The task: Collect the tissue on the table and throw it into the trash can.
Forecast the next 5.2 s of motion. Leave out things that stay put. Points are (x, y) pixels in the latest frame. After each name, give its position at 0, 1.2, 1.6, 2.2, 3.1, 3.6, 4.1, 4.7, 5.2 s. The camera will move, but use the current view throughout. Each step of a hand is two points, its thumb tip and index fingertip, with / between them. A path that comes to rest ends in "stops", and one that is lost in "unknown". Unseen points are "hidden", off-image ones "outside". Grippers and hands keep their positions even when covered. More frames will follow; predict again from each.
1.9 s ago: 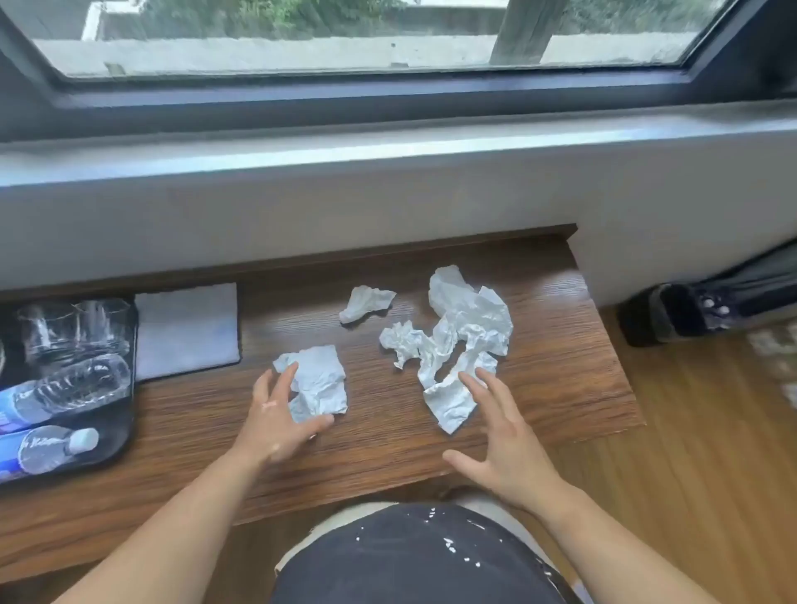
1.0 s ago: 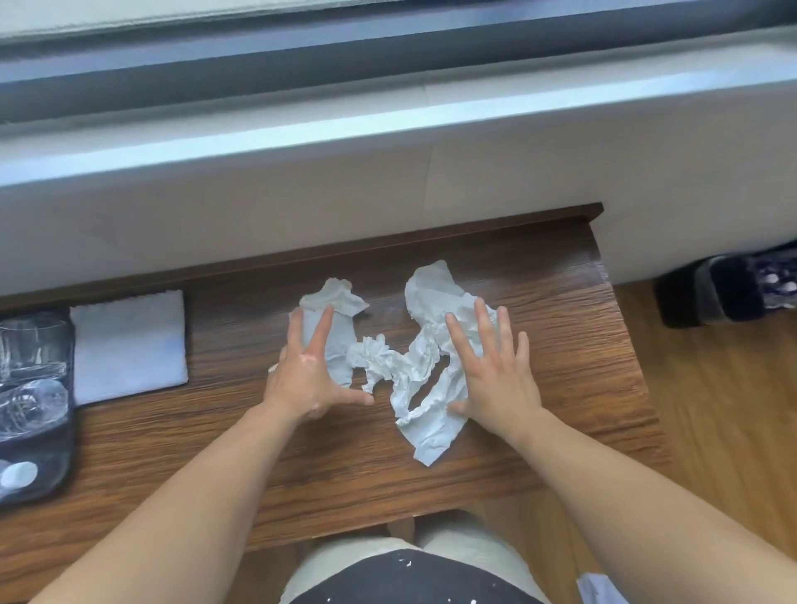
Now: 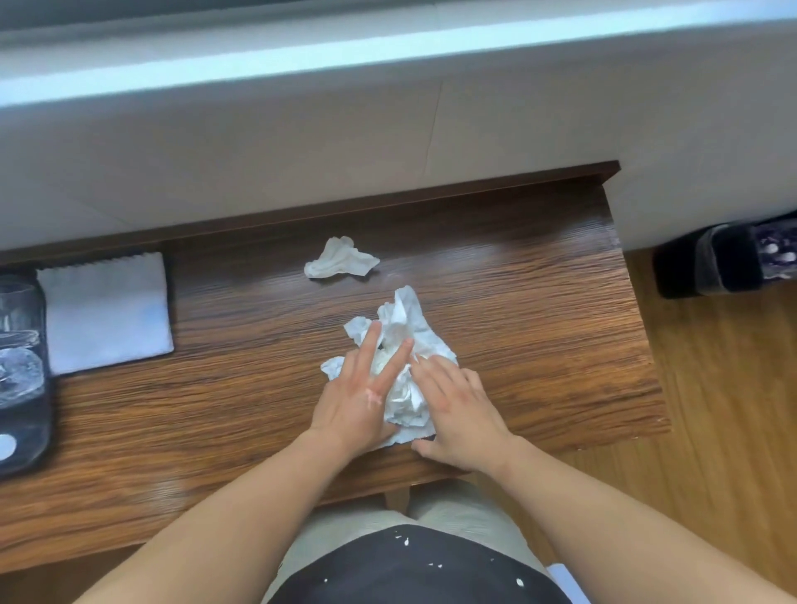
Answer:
crumpled white tissues: (401, 367) (389, 368) (384, 366) (379, 394) (588, 429) outside outside outside outside
left hand: (404, 418)/(411, 334) (384, 414)/(375, 334) (386, 420)/(373, 337) (380, 460)/(383, 379) (591, 521)/(657, 411) outside outside outside outside
right hand: (413, 441)/(411, 359) (437, 394)/(422, 310) (398, 461)/(403, 362) (366, 454)/(373, 370) (581, 490)/(646, 414) outside outside outside outside

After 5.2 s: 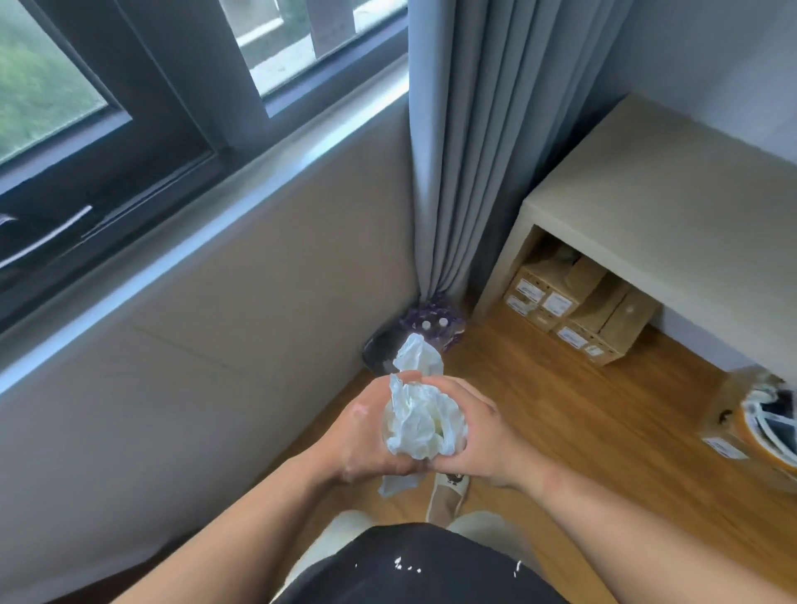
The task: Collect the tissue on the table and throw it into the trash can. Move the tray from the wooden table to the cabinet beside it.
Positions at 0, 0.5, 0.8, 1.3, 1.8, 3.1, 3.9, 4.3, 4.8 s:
crumpled white tissues: (421, 413) (425, 379) (413, 371) (398, 367) (397, 364) (395, 366) (395, 366) hidden hidden
left hand: (438, 463)/(433, 378) (431, 396)/(431, 346) (416, 381)/(402, 337) (397, 373)/(383, 346) (400, 372)/(386, 338) (289, 481)/(261, 453) outside outside outside
right hand: (421, 460)/(420, 380) (428, 397)/(419, 345) (410, 381)/(408, 342) (398, 374)/(400, 346) (398, 381)/(407, 350) (328, 450)/(323, 411) outside outside outside

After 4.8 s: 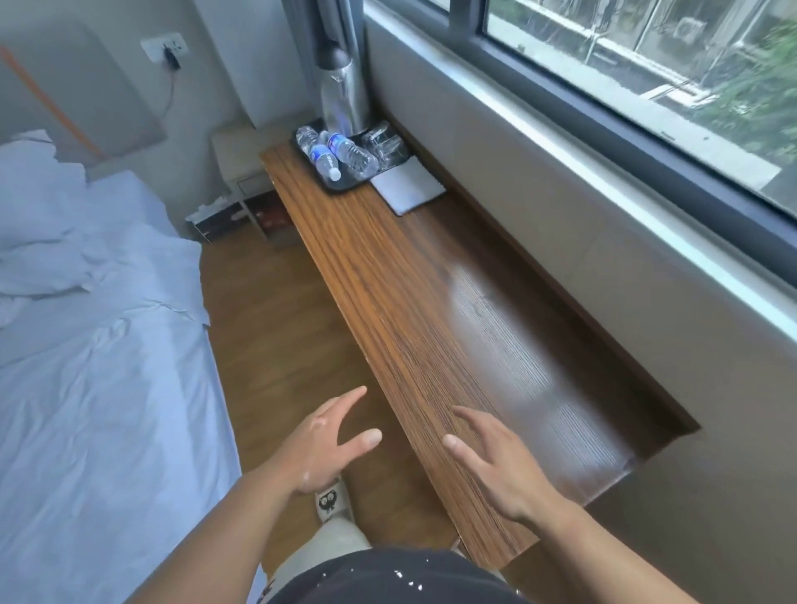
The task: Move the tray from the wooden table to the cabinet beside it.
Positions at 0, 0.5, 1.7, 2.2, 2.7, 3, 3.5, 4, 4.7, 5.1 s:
black tray with kettle, glasses and water bottles: (350, 153) (350, 153) (350, 153) (350, 153) (350, 153) (350, 153) (344, 154) (345, 158) (338, 160) (324, 155)
left hand: (375, 430)/(363, 386) (254, 310)/(272, 293) (273, 128)/(286, 135) (290, 98)/(308, 111) (294, 90)/(311, 97) (308, 105)/(328, 108) (314, 119)/(331, 117) (318, 123)/(329, 119) (311, 124)/(319, 127) (293, 119)/(309, 118)
right hand: (447, 435)/(453, 404) (323, 312)/(355, 308) (303, 150)/(324, 168) (322, 132)/(345, 153) (318, 119)/(353, 148) (331, 139)/(365, 152) (332, 141)/(373, 148) (335, 146)/(373, 157) (321, 143)/(363, 166) (300, 126)/(349, 159)

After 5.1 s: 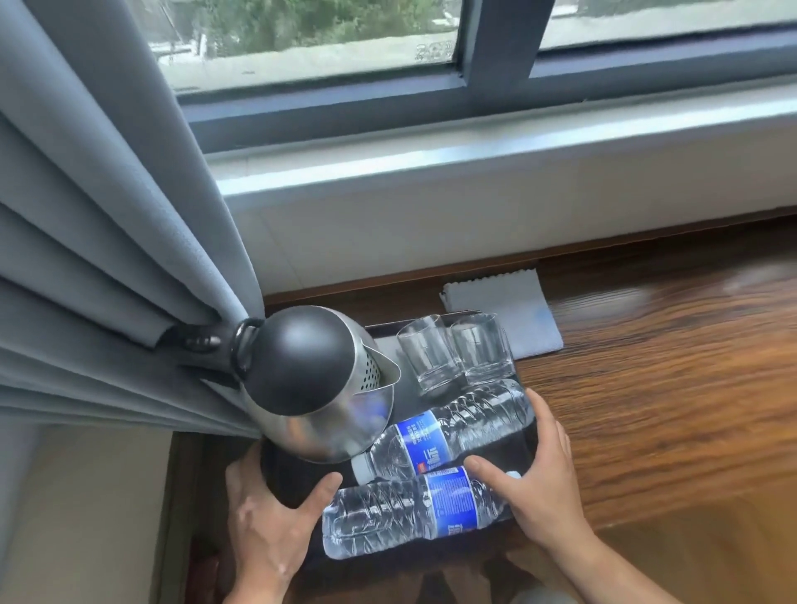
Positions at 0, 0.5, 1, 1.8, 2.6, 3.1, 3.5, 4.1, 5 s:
black tray with kettle, glasses and water bottles: (398, 436) (521, 432) (793, 475) outside outside outside outside outside outside
left hand: (335, 483)/(271, 441) (476, 483)/(383, 394) outside/(652, 394) outside outside outside outside outside outside
right hand: (467, 469)/(523, 386) (670, 525)/(718, 421) outside outside outside outside outside outside outside

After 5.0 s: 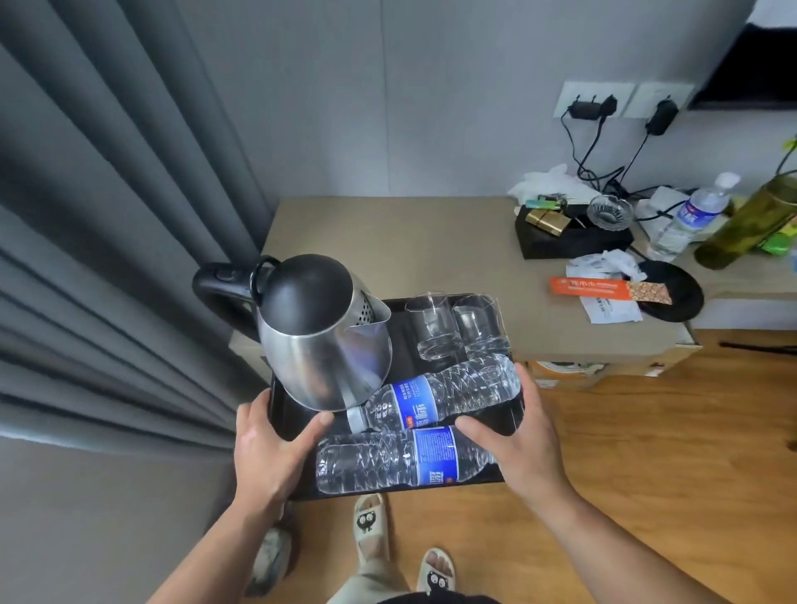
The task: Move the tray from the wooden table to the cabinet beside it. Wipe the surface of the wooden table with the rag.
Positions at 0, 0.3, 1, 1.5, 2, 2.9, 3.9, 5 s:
black tray with kettle, glasses and water bottles: (392, 396) (388, 339) (372, 295) (368, 290) (369, 289) (362, 299) (362, 299) hidden
left hand: (326, 415)/(280, 390) (330, 347)/(291, 333) (335, 301)/(299, 292) (328, 291)/(297, 289) (329, 289)/(301, 282) (265, 336)/(216, 325) outside unknown
right hand: (459, 423)/(513, 361) (442, 354)/(491, 318) (406, 301)/(445, 279) (398, 293)/(436, 274) (398, 290)/(437, 274) (376, 327)/(406, 292) outside unknown

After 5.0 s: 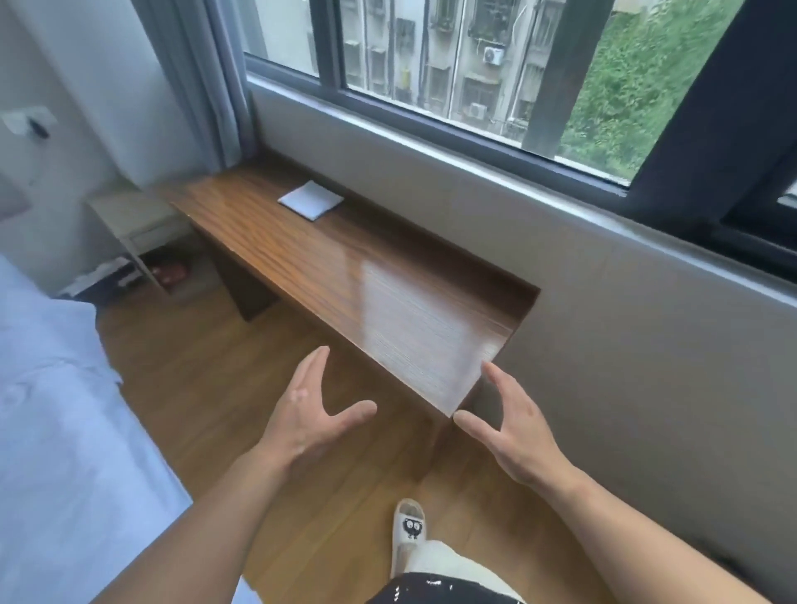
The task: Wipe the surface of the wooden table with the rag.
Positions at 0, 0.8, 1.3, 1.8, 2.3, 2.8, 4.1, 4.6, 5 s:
folded pale blue rag: (310, 201) (310, 201) (310, 201) (310, 201) (310, 201) (312, 198) (311, 205) (269, 198) (276, 195)
left hand: (372, 403)/(325, 342) (246, 279)/(210, 277) (182, 235)/(167, 240) (151, 185)/(149, 193) (174, 165)/(171, 170) (191, 169)/(199, 173) (216, 181)/(234, 176) (189, 194)/(207, 187) (191, 197)/(208, 186)
right hand: (459, 413)/(482, 358) (304, 268)/(324, 254) (238, 218)/(271, 216) (200, 179)/(241, 187) (242, 173)/(271, 181) (288, 194)/(310, 192) (297, 191)/(318, 191) (253, 187)/(273, 187) (256, 185)/(282, 184)

